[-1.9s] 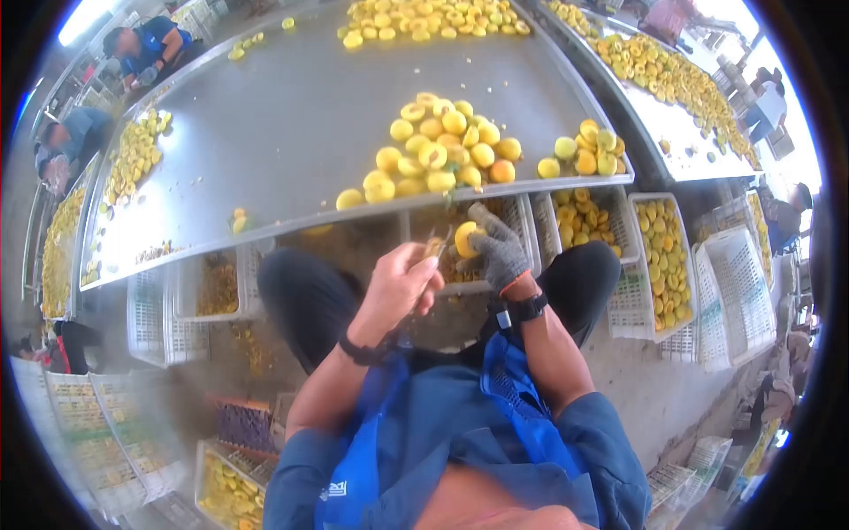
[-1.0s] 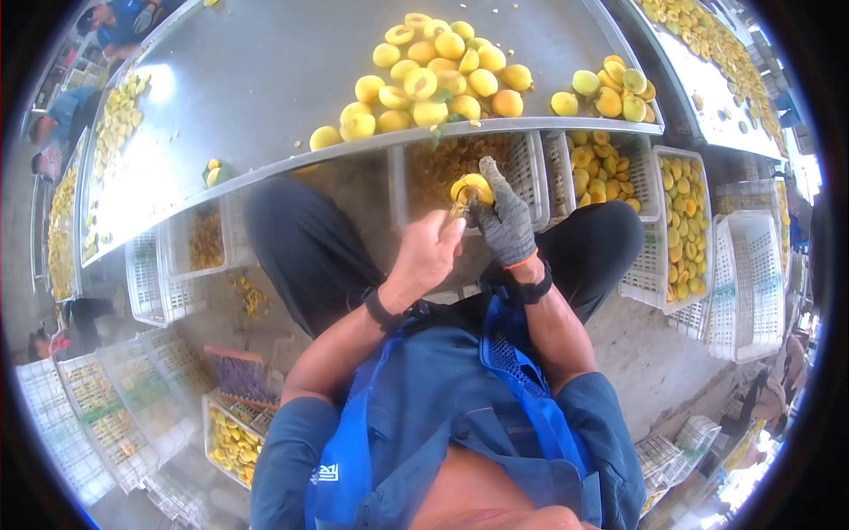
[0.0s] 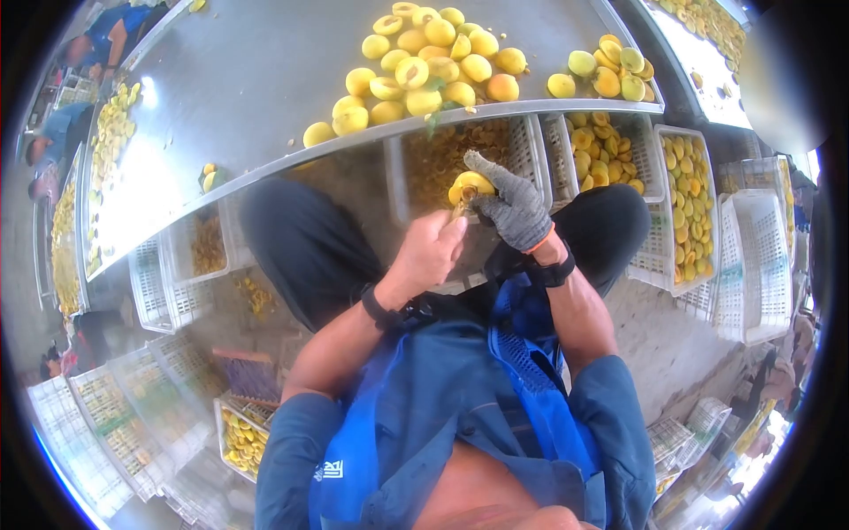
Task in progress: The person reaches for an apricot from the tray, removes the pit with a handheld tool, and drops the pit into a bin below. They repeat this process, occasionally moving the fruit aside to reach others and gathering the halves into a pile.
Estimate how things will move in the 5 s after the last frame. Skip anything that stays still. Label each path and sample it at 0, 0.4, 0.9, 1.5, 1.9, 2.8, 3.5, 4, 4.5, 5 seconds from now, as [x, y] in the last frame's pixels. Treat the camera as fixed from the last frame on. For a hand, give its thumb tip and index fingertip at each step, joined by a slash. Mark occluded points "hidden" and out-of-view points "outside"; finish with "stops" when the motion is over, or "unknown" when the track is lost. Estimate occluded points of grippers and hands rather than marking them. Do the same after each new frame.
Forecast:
handheld pitting tool: [458, 211] [463, 227] [460, 227] [474, 174] [451, 151] [441, 143] [443, 142] [450, 116] [453, 119] [446, 115]
yellow apricot half: [470, 187] [477, 202] [477, 192] [504, 153] [521, 152] hidden hidden hidden hidden hidden
yellow apricot half: [561, 86] [561, 86] [561, 86] [561, 86] [561, 86] [561, 86] [544, 65] [477, 97] [483, 96] [470, 95]
left hand: [463, 219]/[457, 244] [463, 231]/[461, 252] [455, 218]/[461, 248] [478, 180]/[463, 194] [451, 162]/[436, 161] [437, 161]/[422, 155] [448, 155]/[442, 163] [452, 126]/[451, 146] [459, 127]/[454, 142] [450, 122]/[454, 148]
right hand: [476, 201]/[470, 158] [478, 211]/[467, 174] [477, 207]/[464, 172] [498, 170]/[507, 133] [513, 166]/[519, 134] [612, 128]/[630, 112] [547, 75]/[545, 52] [475, 113]/[484, 78] [486, 111]/[493, 78] [471, 110]/[481, 80]

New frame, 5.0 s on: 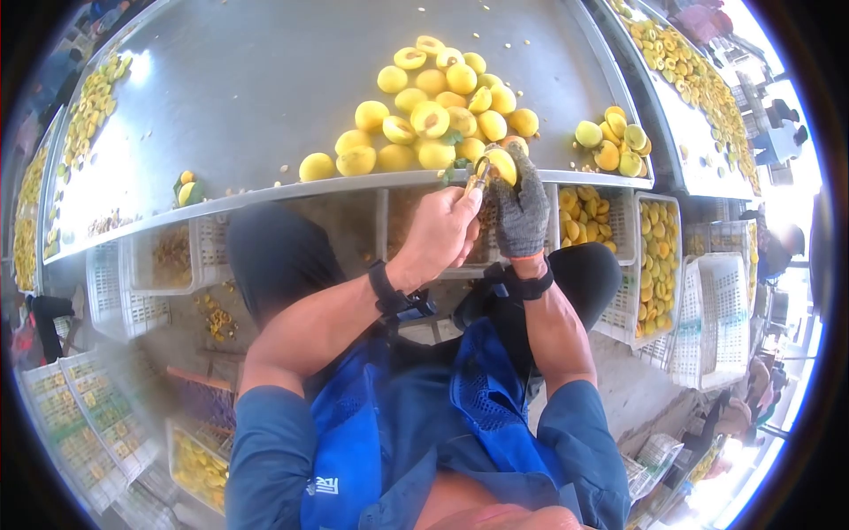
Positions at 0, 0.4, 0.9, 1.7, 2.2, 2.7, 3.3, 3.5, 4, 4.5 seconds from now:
handheld pitting tool: [474, 184] [475, 193] [480, 197] [485, 205] [485, 226] [466, 225] hidden hidden hidden hidden
yellow apricot half: [499, 166] [500, 170] [499, 176] [497, 177] [509, 186] [578, 207] hidden hidden hidden hidden
apricot half with leaves: [187, 193] [187, 193] [187, 193] [187, 193] [187, 193] [187, 193] [187, 193] [184, 193] [178, 157] [276, 141]
left hand: [476, 192]/[475, 220] [484, 201]/[471, 218] [485, 206]/[472, 223] [487, 208]/[485, 236] [480, 212]/[484, 246] [468, 238]/[447, 237] [462, 284]/[455, 284] [460, 258]/[466, 252] [444, 265]/[449, 264] [439, 291]/[431, 290]
right hand: [495, 180]/[509, 150] [501, 183]/[517, 151] [501, 182]/[509, 150] [496, 190]/[503, 150] [502, 196]/[497, 169] [577, 204]/[587, 189] [235, 180]/[218, 175] [174, 192]/[170, 192] [167, 178]/[148, 175] [264, 176]/[236, 146]

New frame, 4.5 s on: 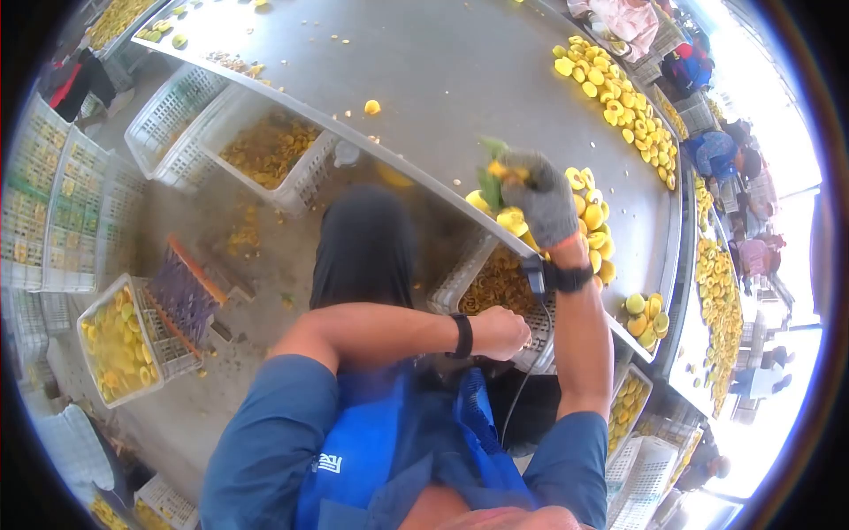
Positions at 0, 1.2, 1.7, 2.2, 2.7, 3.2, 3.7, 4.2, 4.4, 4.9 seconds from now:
handheld pitting tool: hidden [539, 313] [537, 313] [547, 311] [559, 308] [551, 310] [555, 298] [549, 338] [553, 301] [557, 310]
apricot half with leaves: [504, 171] [535, 304] [541, 305] [546, 302] [554, 300] [554, 305] [546, 308] [566, 306] [572, 306] [561, 302]
left hand: [517, 347]/[507, 344] [537, 320]/[526, 329] [536, 321]/[522, 321] [549, 318]/[531, 327] [558, 312]/[548, 328] [551, 317]/[535, 322] [555, 308]/[552, 297] [537, 334]/[545, 326] [558, 317]/[546, 305] [559, 317]/[539, 323]
right hand: [504, 192]/[499, 154] [545, 313]/[552, 293] [553, 315]/[563, 296] [554, 315]/[574, 294] [560, 316]/[579, 296] [560, 317]/[574, 295] [549, 317]/[561, 295] [571, 314]/[590, 297] [578, 317]/[589, 301] [568, 314]/[585, 296]

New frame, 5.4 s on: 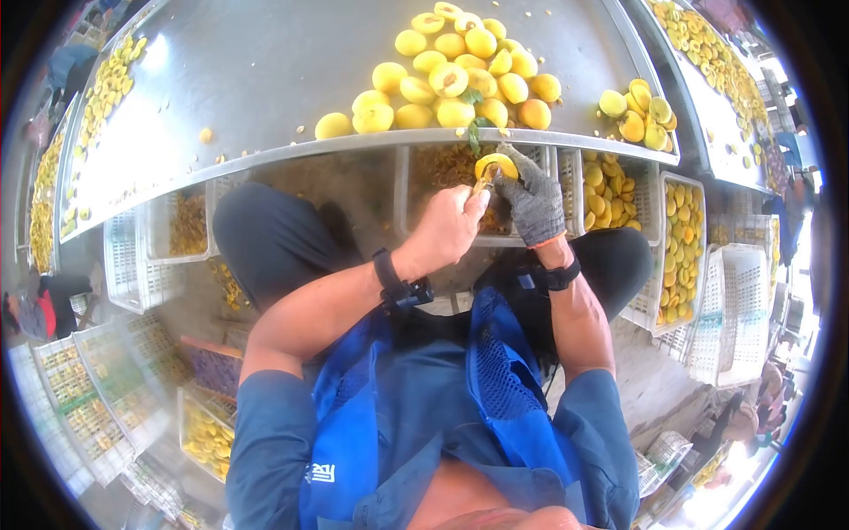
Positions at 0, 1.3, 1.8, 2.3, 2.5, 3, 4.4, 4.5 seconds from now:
handheld pitting tool: [480, 188] [483, 199] [480, 216] [452, 191] [470, 195] [479, 207] [429, 163] [429, 165]
apricot half with leaves: [496, 167] [495, 175] [495, 186] [528, 179] [582, 180] hidden hidden hidden
yellow apricot half: [492, 114] [492, 114] [492, 114] [492, 114] [492, 114] hidden [450, 153] [451, 154]
left hand: [487, 198]/[472, 225] [489, 202]/[479, 231] [482, 209]/[480, 237] [454, 199]/[435, 201] [473, 209]/[453, 205] [477, 220]/[458, 219] [452, 195]/[425, 141] [454, 193]/[424, 137]
right hand: [499, 176]/[503, 149] [498, 179]/[500, 154] [497, 196]/[490, 169] [529, 186]/[534, 162] [584, 184]/[596, 165] [470, 133]/[477, 123] [442, 154]/[434, 132] [442, 159]/[434, 135]

